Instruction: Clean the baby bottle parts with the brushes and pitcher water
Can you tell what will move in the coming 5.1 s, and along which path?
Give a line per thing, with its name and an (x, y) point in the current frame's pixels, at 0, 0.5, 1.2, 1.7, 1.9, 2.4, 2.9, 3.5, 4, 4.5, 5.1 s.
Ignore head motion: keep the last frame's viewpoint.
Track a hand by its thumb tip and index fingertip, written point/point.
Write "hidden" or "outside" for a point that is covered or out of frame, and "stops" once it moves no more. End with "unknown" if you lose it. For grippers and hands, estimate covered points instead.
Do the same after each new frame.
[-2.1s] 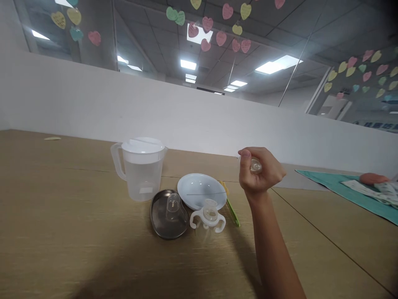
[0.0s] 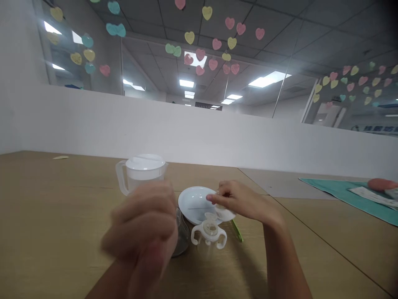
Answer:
white bottle collar ring: (225, 213) (222, 225) (215, 224) (211, 226) stops
clear nipple with straw: (220, 208) (220, 218) (214, 215) (211, 215) stops
left hand: (165, 237)/(162, 243) (201, 213)/(209, 213) (213, 243)/(213, 227) (206, 244)/(202, 231) (206, 245)/(207, 231) (202, 243)/(205, 231) (202, 241)/(206, 230) (202, 241)/(214, 222) (203, 243)/(213, 221) (203, 244)/(211, 225) (215, 229)/(217, 218)
right hand: (208, 196)/(227, 212) (213, 220)/(221, 225) (216, 223)/(211, 219) (218, 221)/(207, 221) (211, 220)/(208, 219) (212, 220)/(212, 220) (212, 229)/(208, 220) (208, 229)/(210, 219) (218, 229)/(208, 218) (211, 234)/(208, 216) (207, 235)/(213, 217)

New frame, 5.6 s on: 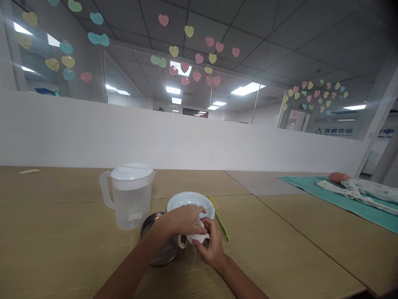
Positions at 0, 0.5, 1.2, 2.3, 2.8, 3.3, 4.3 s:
clear dome bottle cap: hidden hidden hidden (163, 230) hidden hidden (202, 219)
left hand: (205, 235)/(207, 216) (203, 241)/(208, 215) (198, 243)/(208, 216) (173, 228)/(177, 202) unknown

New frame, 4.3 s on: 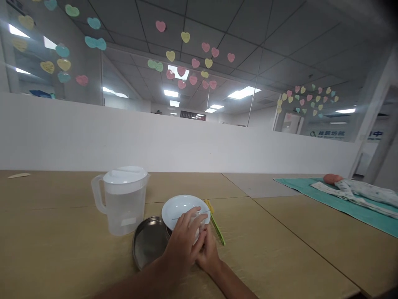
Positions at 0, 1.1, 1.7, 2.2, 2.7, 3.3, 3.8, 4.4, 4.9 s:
clear dome bottle cap: (197, 224) (194, 229) (193, 229) (193, 228) (197, 232) (196, 231) (174, 203) (180, 216) hidden
left hand: (200, 233)/(207, 219) (198, 239)/(201, 224) (200, 243)/(201, 224) (198, 232)/(199, 214) (205, 245)/(203, 225) (204, 246)/(200, 221) (183, 208)/(177, 195) (183, 224)/(183, 208) (187, 217)/(191, 217)
right hand: (190, 246)/(196, 233) (191, 242)/(193, 234) (191, 244)/(193, 237) (190, 245)/(192, 234) (192, 246)/(193, 237) (191, 247)/(195, 241) (188, 246)/(191, 234) stops

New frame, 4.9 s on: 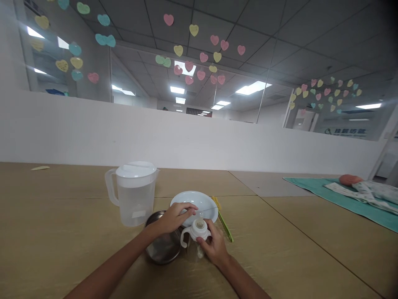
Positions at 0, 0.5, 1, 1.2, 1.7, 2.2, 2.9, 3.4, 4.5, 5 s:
white bottle collar ring: (199, 227) (200, 228) (201, 228) (200, 229) (198, 229) (195, 222) (189, 190) (207, 208) (193, 213) (195, 216)
clear nipple with straw: (200, 223) hidden hidden hidden hidden (194, 211) (188, 187) (206, 206) (200, 208) (202, 211)
left hand: (196, 211)/(200, 212) (203, 227)/(212, 219) (205, 224)/(207, 220) (207, 222)/(206, 222) (201, 220)/(210, 214) (203, 209)/(197, 211) (186, 185)/(183, 182) (203, 210)/(204, 210) (195, 202)/(193, 193) (195, 204)/(195, 194)
right hand: (197, 238)/(198, 225) (197, 238)/(199, 222) (197, 237)/(198, 227) (196, 238)/(198, 230) (195, 237)/(196, 221) (195, 238)/(195, 224) (194, 237)/(203, 217) (201, 237)/(198, 220) (213, 216)/(207, 212) (210, 216)/(207, 215)

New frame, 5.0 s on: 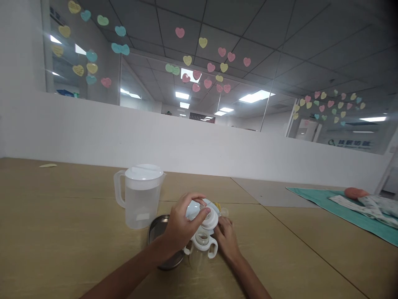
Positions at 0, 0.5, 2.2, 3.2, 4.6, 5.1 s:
white bottle collar ring: (210, 219) (211, 223) (227, 238) (226, 219) (213, 225) (213, 224)
left hand: (204, 208)/(204, 199) (206, 211)/(207, 201) (230, 254)/(234, 258) (197, 213)/(202, 208) unknown

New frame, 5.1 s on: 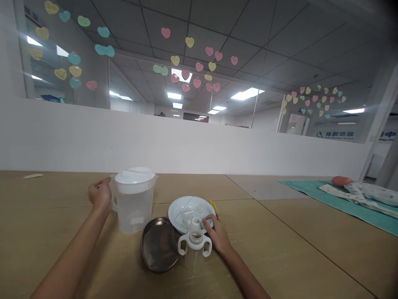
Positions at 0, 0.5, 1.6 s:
translucent lidded pitcher: (135, 201) (138, 200) (147, 197)

